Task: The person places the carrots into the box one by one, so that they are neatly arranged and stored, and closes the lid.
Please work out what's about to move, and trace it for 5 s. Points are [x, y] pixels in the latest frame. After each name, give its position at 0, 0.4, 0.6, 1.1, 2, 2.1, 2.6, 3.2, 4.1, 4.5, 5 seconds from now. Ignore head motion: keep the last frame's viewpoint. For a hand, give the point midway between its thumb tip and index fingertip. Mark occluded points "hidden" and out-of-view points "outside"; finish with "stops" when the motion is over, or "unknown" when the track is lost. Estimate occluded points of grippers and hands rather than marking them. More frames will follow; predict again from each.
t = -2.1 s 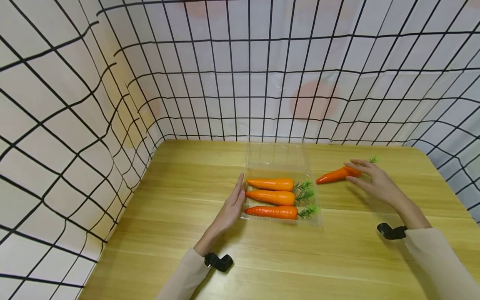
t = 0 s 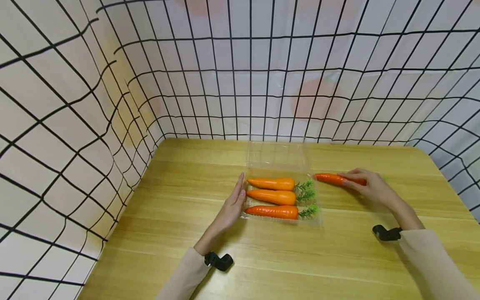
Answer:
dark orange carrot with green top: [342, 180] [341, 176] [338, 174] [324, 176] [288, 196] [287, 197] [282, 199] [279, 202] [279, 201] [276, 201] [272, 201]
right hand: [344, 178] [343, 175] [341, 174] [328, 176] [292, 195] [291, 196] [285, 199] [282, 201] [287, 199] [283, 199] [277, 198]

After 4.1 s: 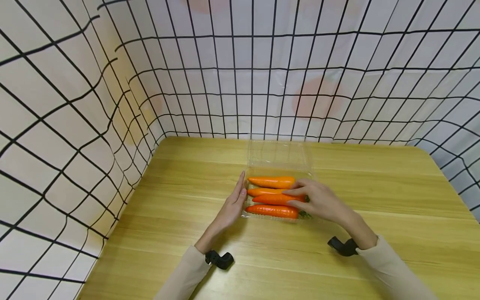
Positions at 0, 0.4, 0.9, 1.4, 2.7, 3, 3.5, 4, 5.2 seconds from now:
right hand: [288, 199] [283, 198] [278, 197] [278, 197] [312, 164] [318, 154] [321, 146] [319, 144] [328, 134]

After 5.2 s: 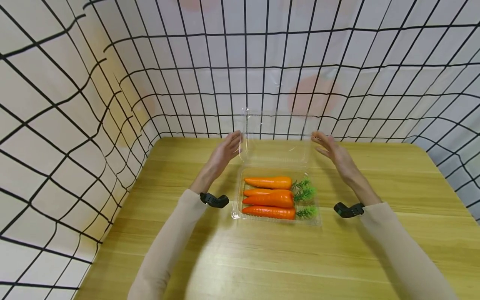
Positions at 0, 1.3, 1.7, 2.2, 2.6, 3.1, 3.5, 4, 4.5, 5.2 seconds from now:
clear plastic box with hinged lid: [276, 178] [279, 182] [279, 186] [280, 191] stops
left hand: [240, 133] [237, 137] [237, 152] [242, 168] [244, 179] [245, 186] [246, 190] [246, 193] stops
right hand: [324, 133] [337, 143] [337, 160] [334, 173] [328, 183] [323, 191] [323, 196] stops

